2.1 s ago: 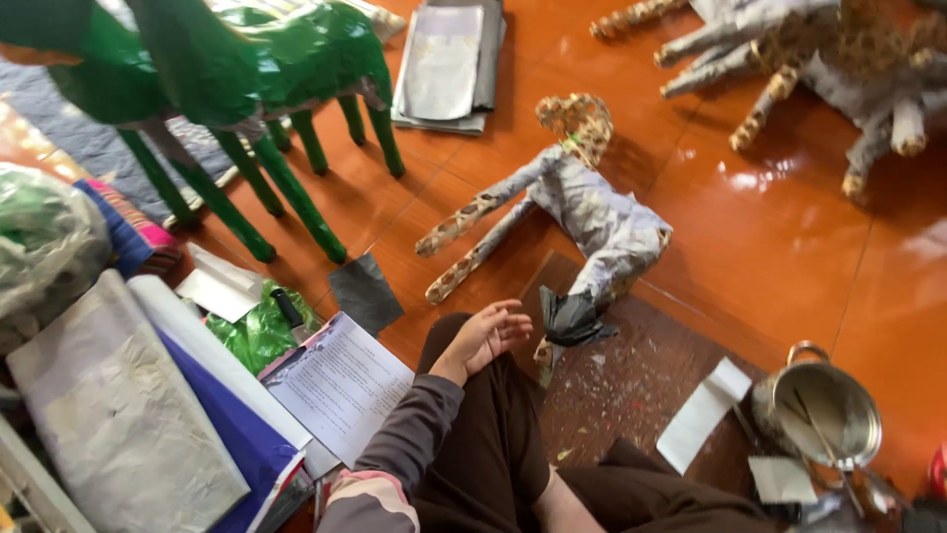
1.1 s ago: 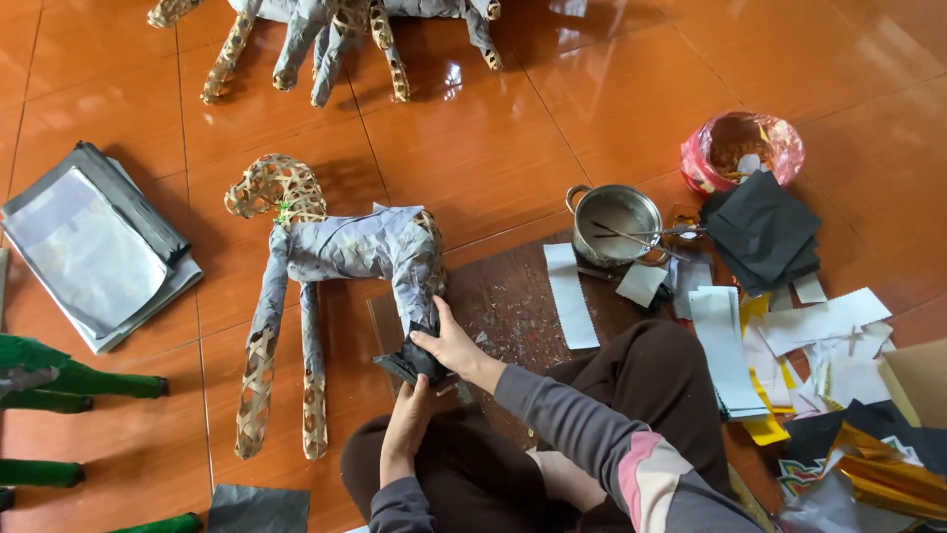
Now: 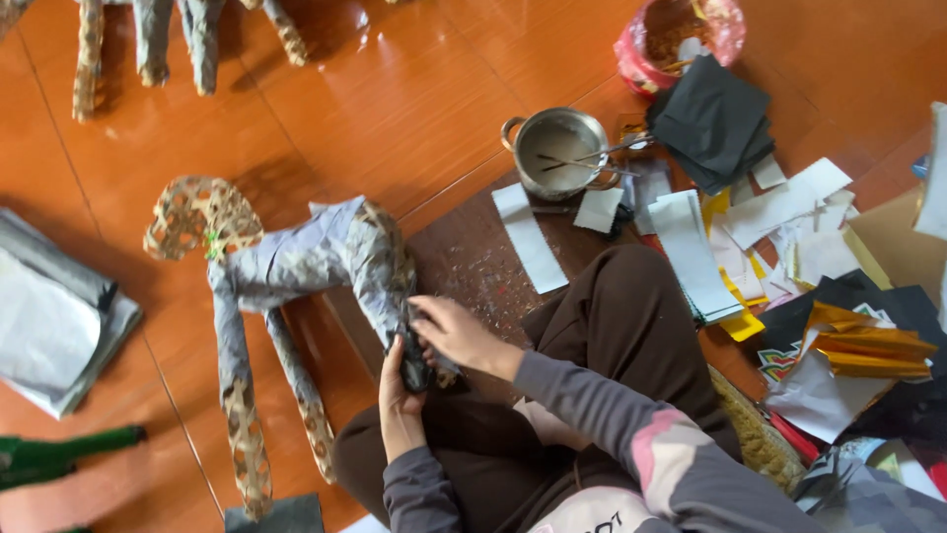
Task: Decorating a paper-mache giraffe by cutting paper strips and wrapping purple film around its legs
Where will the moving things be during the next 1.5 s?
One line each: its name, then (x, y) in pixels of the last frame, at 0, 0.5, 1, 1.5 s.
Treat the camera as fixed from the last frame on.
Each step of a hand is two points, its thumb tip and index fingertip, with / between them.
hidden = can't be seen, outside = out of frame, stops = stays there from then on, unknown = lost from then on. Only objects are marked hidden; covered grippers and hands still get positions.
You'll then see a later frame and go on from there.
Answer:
paper-covered bamboo giraffe: (306, 259) (294, 264) (281, 271) (290, 264)
crumpled black paper wrap: (414, 360) (402, 361) (394, 375) (399, 369)
right hand: (414, 323)/(407, 300) (409, 354)/(414, 351) (409, 346)/(411, 351) (402, 372)/(410, 367)

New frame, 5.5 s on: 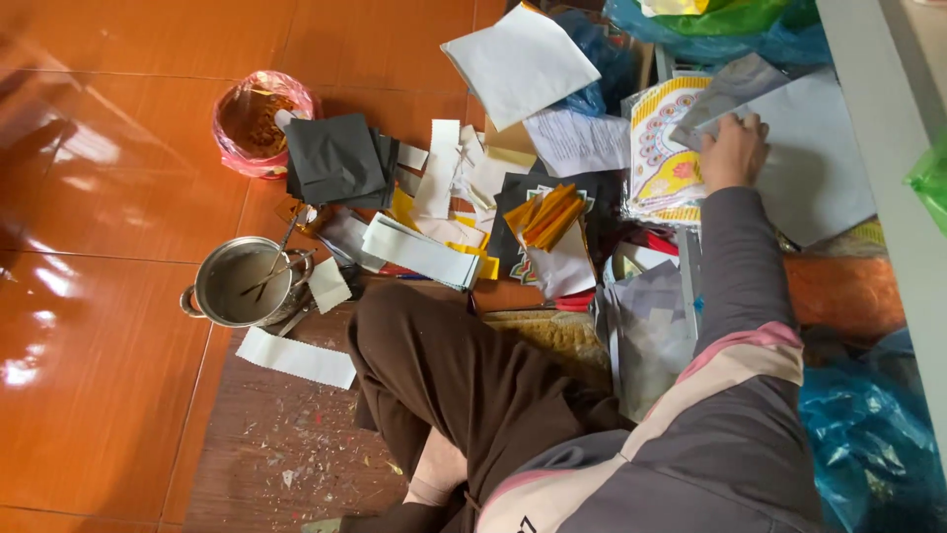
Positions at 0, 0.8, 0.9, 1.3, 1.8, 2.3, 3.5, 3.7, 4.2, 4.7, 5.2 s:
white paper sheet with zigzag edges: (806, 155) (567, 235) (520, 250) (253, 339) outside (249, 508) (288, 472) (288, 471) (298, 466) (300, 462) (285, 473)
gray paper sheet: (725, 98) (700, 124) (704, 128) (740, 173) hidden hidden hidden hidden hidden hidden hidden
small pale paper square: (329, 284) (329, 284) (329, 284) (329, 284) (329, 284) (329, 284) (326, 228) stops
right hand: (700, 135)/(720, 130) (733, 79)/(746, 83) (706, 79)/(711, 93) (386, 395)/(351, 401) (332, 446)/(305, 402) (341, 402)/(326, 383) (343, 226)/(347, 229) (344, 249)/(338, 249) (351, 267)/(338, 270) (345, 275)/(322, 271) (354, 275)/(309, 278)

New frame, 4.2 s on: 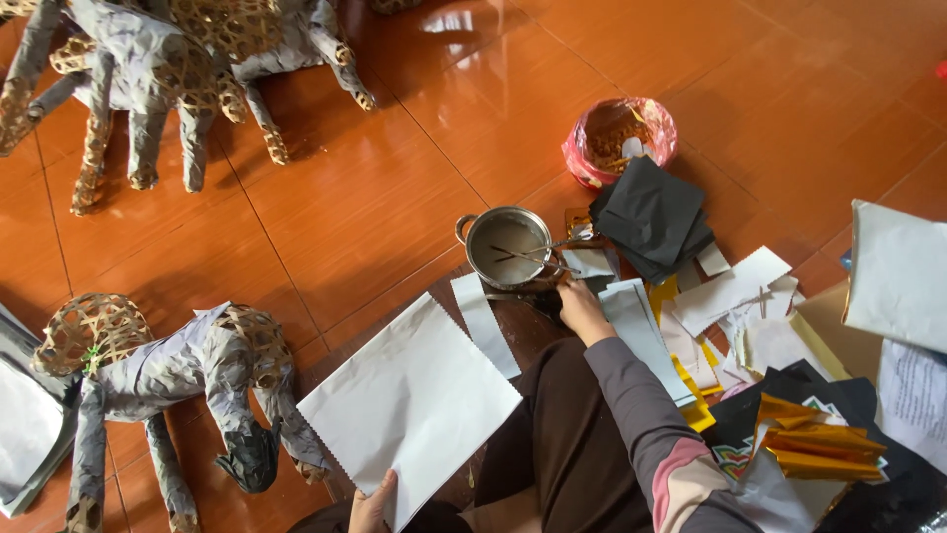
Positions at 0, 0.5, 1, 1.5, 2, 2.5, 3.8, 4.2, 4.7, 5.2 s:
white paper sheet with zigzag edges: (410, 404) (413, 402) (403, 403) (358, 398) (274, 441) (270, 468) (356, 354) (395, 362) stops
black-handled pinking shears: (542, 299) (537, 300) (535, 299) (583, 350) outside outside (458, 441) (442, 407) (436, 405) (430, 390)
left hand: (393, 469)/(391, 462) (393, 466)/(389, 468) (386, 470)/(383, 459) (352, 485)/(339, 471) outside outside (333, 421)/(328, 419) (363, 404)/(358, 399) (365, 407)/(360, 404) (369, 408)/(364, 406)
right hand: (571, 303)/(558, 295) (565, 309)/(550, 287) (569, 314)/(537, 283) (602, 394)/(595, 341) outside outside (443, 470)/(447, 442) (427, 412)/(437, 417) (420, 416)/(427, 414) (414, 397)/(428, 410)

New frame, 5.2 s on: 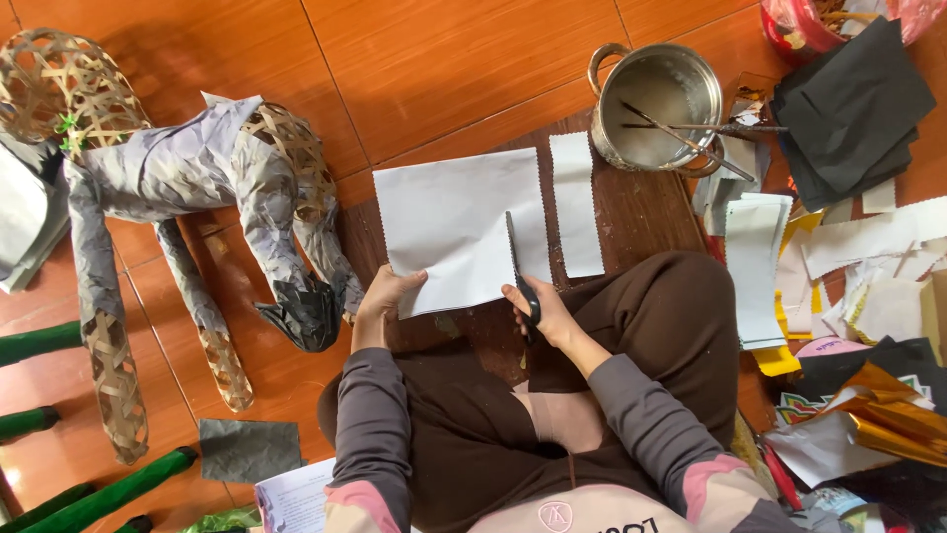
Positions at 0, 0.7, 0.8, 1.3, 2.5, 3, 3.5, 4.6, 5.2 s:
white paper sheet with zigzag edges: (462, 230) (464, 236) (454, 243) (448, 241) (441, 210) (447, 215) (458, 224) (462, 238) (449, 242)
black-handled pinking shears: (521, 281) (519, 264) (523, 249) (517, 243) (498, 308) (498, 313) (496, 302) (489, 255) (491, 233)
left hand: (429, 272)/(422, 266) (430, 274)/(422, 267) (431, 276)/(423, 268) (429, 277)/(423, 267) (433, 252)/(425, 248) (436, 257)/(429, 252) (444, 270)/(436, 261) (445, 260)/(409, 220) (443, 261)/(410, 218)
right hand: (501, 285)/(511, 299) (496, 264)/(508, 276) (506, 248)/(510, 254) (494, 239)/(506, 248) (479, 332)/(493, 311) (481, 337)/(489, 325) (472, 307)/(481, 309) (458, 257)/(473, 266) (466, 241)/(486, 250)

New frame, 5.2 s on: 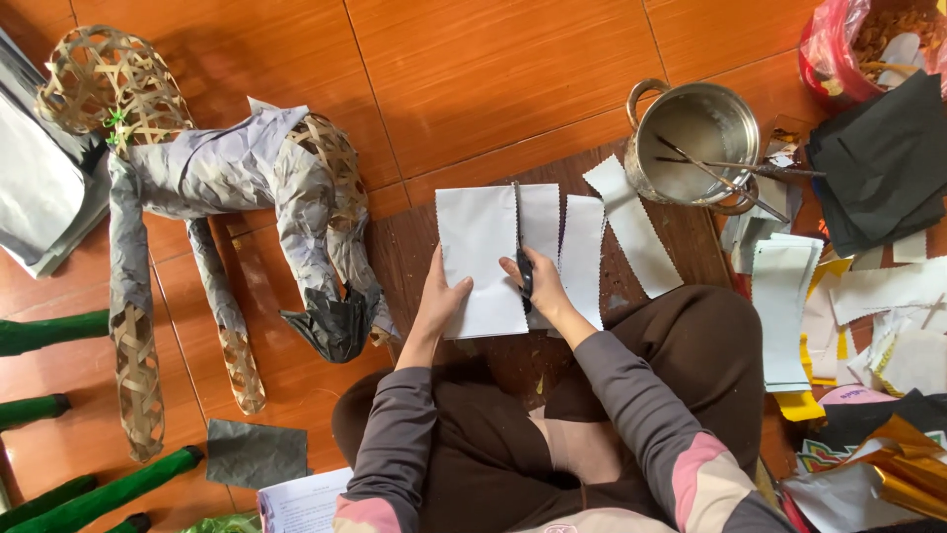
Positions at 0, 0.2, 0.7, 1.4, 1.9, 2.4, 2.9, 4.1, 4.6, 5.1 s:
white paper sheet with zigzag edges: (481, 261) (479, 259) (439, 232) (452, 231) (474, 245) (480, 260) (480, 265) (463, 271) (462, 278) (465, 294)
black-handled pinking shears: (522, 255) (522, 257) (540, 338) (500, 334) (499, 325) (501, 319) (497, 315) (490, 262) (489, 255) (813, 365)
left hand: (474, 279)/(443, 234) (476, 279)/(442, 232) (444, 257)/(397, 232) (451, 256)/(408, 229) (469, 266)/(431, 231) (480, 278)/(439, 240) (469, 269)/(433, 238) (473, 273)/(440, 228) (474, 275)/(439, 228) (469, 294)/(434, 250)
right hand: (497, 260)/(515, 271) (495, 261)/(515, 271) (525, 371)/(532, 333) (483, 363)/(495, 323) (487, 341)/(491, 317) (488, 324)/(492, 316) (474, 326)/(484, 329) (465, 260)/(473, 257) (467, 257)/(479, 248) (774, 374)/(815, 340)

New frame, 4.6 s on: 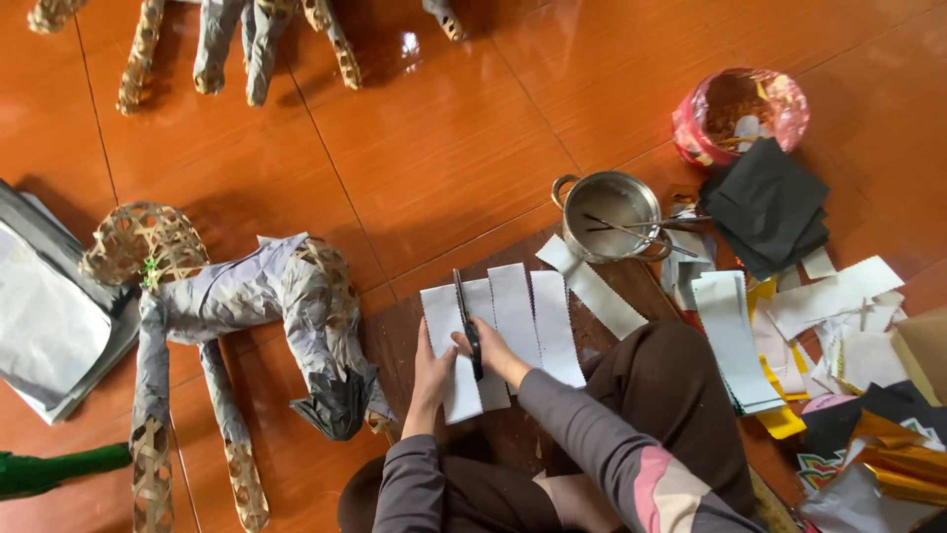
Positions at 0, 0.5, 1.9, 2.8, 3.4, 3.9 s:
white paper sheet with zigzag edges: (448, 352) (452, 364) (476, 347) (484, 348) (476, 356) (464, 357)
black-handled pinking shears: (469, 329) (752, 364) (753, 434) stops
left hand: (458, 348)/(424, 313) (455, 362)/(420, 330) (478, 348)/(450, 339) (488, 348)/(467, 339) (482, 344)/(476, 336) (455, 344)/(454, 334)
right hand: (450, 333)/(460, 326) (730, 385)/(754, 349) (530, 354)/(522, 336) (538, 332)/(529, 320) (572, 290)/(547, 274) (569, 287)/(551, 283)

